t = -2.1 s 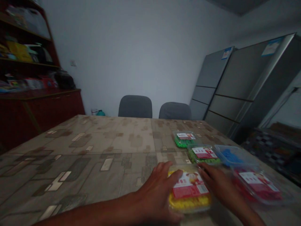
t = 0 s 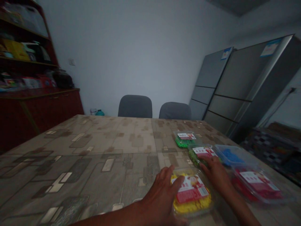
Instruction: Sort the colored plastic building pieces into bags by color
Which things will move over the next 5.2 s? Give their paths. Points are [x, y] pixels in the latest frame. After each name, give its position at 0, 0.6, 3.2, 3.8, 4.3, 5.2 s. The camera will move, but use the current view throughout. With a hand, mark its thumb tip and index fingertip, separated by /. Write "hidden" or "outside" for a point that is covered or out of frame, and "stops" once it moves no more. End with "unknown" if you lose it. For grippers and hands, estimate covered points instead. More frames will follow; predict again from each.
clear plastic tub for yellow pieces: [190, 196] [200, 197] [217, 188] [221, 189] [216, 192] [83, 218]
clear lid with pink label (yellow set): [190, 188] [198, 188] [218, 181] [222, 182] [216, 185] [85, 208]
bunch of yellow flower-shaped pieces: [191, 198] [200, 199] [215, 190] [220, 191] [216, 194] [82, 222]
left hand: outside/[183, 178] outside/[193, 178] unknown
right hand: [202, 163]/[198, 158] [204, 159]/[198, 157] [218, 176]/[213, 166] [229, 171]/[221, 166] [226, 169]/[218, 165] [109, 175]/[109, 191]

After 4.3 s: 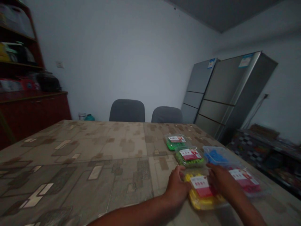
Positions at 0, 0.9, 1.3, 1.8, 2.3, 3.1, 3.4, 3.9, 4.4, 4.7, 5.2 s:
clear plastic tub for yellow pieces: [203, 192] outside outside outside outside outside outside outside outside outside outside
clear lid with pink label (yellow set): [203, 186] [66, 222] outside outside outside outside outside outside outside outside outside
bunch of yellow flower-shaped pieces: [203, 195] outside outside outside outside outside outside outside outside outside outside
left hand: [194, 186]/[188, 167] [36, 218]/[54, 192] [35, 220]/[51, 194] [46, 210]/[43, 213] [41, 215]/[41, 214] [42, 209]/[42, 210] [48, 205]/[47, 209] [47, 204]/[46, 207] [41, 213]/[38, 218] [38, 217]/[35, 220] [52, 214]/[49, 217]
right hand: [212, 170]/[205, 166] [95, 183]/[95, 201] [95, 188]/[95, 206] [83, 190]/[79, 202] [66, 197]/[57, 203] [67, 202]/[61, 201] [67, 203]/[73, 197] [66, 201]/[73, 196] [90, 205]/[89, 200] [89, 208]/[89, 203] outside/[102, 216]

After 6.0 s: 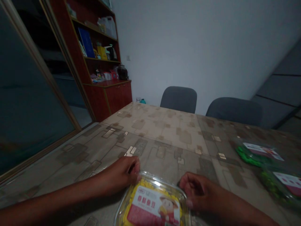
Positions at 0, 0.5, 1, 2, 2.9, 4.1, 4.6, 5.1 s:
clear plastic tub for yellow pieces: [153, 211] [153, 211] [154, 212] [161, 207] [162, 200] [135, 186] [135, 186] [129, 175]
clear lid with pink label (yellow set): [154, 209] [153, 209] [155, 211] [162, 204] [162, 196] [132, 148] [78, 149] [67, 185]
bunch of yellow flower-shaped pieces: [153, 212] [153, 212] [154, 213] [161, 208] [162, 202] [135, 186] [136, 186] [130, 174]
left hand: [139, 177]/[134, 177] [144, 179]/[145, 184] [139, 181]/[140, 181] [147, 174]/[147, 174] [154, 169]/[151, 166] [112, 136]/[115, 144] [58, 142]/[65, 138] unknown
right hand: [183, 206]/[183, 194] [184, 201]/[179, 194] [185, 195]/[177, 189] [181, 185]/[179, 184] [179, 178]/[187, 183] [145, 139]/[148, 147] [149, 159]/[152, 162] [148, 155]/[148, 159]

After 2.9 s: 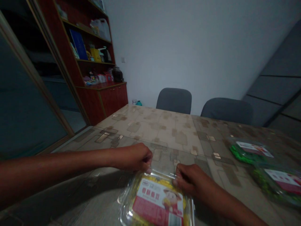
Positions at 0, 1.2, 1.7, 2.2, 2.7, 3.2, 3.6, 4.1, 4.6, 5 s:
clear plastic tub for yellow pieces: [158, 206] [129, 193] [129, 192] [123, 181] [123, 154] [104, 150] [110, 129] [112, 132] [109, 135] [117, 119]
clear lid with pink label (yellow set): [159, 201] [125, 153] [67, 156] [53, 196] stops
bunch of yellow flower-shaped pieces: [158, 208] [129, 193] [130, 192] [124, 180] [125, 152] [106, 148] [111, 129] [114, 135] [112, 149] [115, 153]
left hand: [150, 173]/[145, 170] [105, 141]/[108, 149] [45, 150]/[53, 144] unknown
right hand: [175, 181]/[182, 186] [140, 143]/[143, 150] [144, 163]/[147, 166] [143, 159]/[144, 163] [139, 144]/[141, 146] [126, 142]/[128, 144] unknown

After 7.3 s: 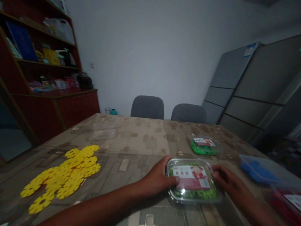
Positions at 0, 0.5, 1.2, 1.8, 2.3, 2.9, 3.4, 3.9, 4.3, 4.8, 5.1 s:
clear plastic tub for lime green pieces: [193, 183] [118, 222] [118, 220] [119, 218] [117, 217] [114, 209] [116, 197] [118, 188] [115, 183] [83, 160] [59, 148]
clear lid with pink label (lime green set): [191, 177] [114, 214] [112, 213] [111, 214] [106, 208] [93, 205] [66, 168] outside outside hidden hidden
bunch of lime green square pieces: [193, 186] outside [117, 225] [119, 222] [115, 221] [111, 214] [115, 198] [118, 187] [115, 181] [74, 159] [47, 147]
left hand: [179, 183]/[177, 160] [120, 193]/[125, 187] [122, 196]/[124, 191] [121, 188]/[120, 188] [120, 182]/[117, 184] [118, 174]/[126, 171] [95, 151]/[107, 145] outside outside [53, 153]/[77, 145] [29, 144]/[48, 131]
right hand: [210, 173]/[210, 175] [149, 195]/[149, 191] [143, 181]/[142, 189] [144, 180]/[146, 186] [136, 177]/[143, 182] [140, 161]/[136, 178] unknown

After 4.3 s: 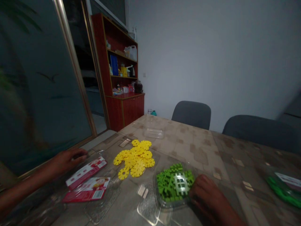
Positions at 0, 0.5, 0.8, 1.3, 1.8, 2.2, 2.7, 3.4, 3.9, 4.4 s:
clear plastic tub for yellow pieces: [154, 132] [154, 132] [154, 132] [154, 132] [154, 132] [155, 132] [155, 131] [159, 131] [164, 131] [164, 131]
clear plastic tub for lime green pieces: [174, 185] [151, 153] [134, 137] [136, 141] [141, 149] [156, 137] [184, 143] [173, 137] stops
bunch of lime green square pieces: [174, 183] [151, 151] [134, 136] [136, 140] [145, 159] stops
left hand: [90, 156]/[89, 156] [139, 142]/[145, 138] [125, 131]/[130, 123] [127, 142]/[131, 129] [127, 150]/[135, 143] [148, 131]/[149, 120] [154, 132]/[154, 129] [160, 136]/[163, 135] [248, 224]/outside [260, 220]/[256, 209]
right hand: [190, 197]/[192, 202] [163, 162]/[161, 165] [152, 159]/[147, 147] [155, 147]/[153, 141] [156, 146]/[155, 141] [170, 133]/[171, 128] [194, 138]/[194, 137] [199, 150]/[197, 148] outside outside

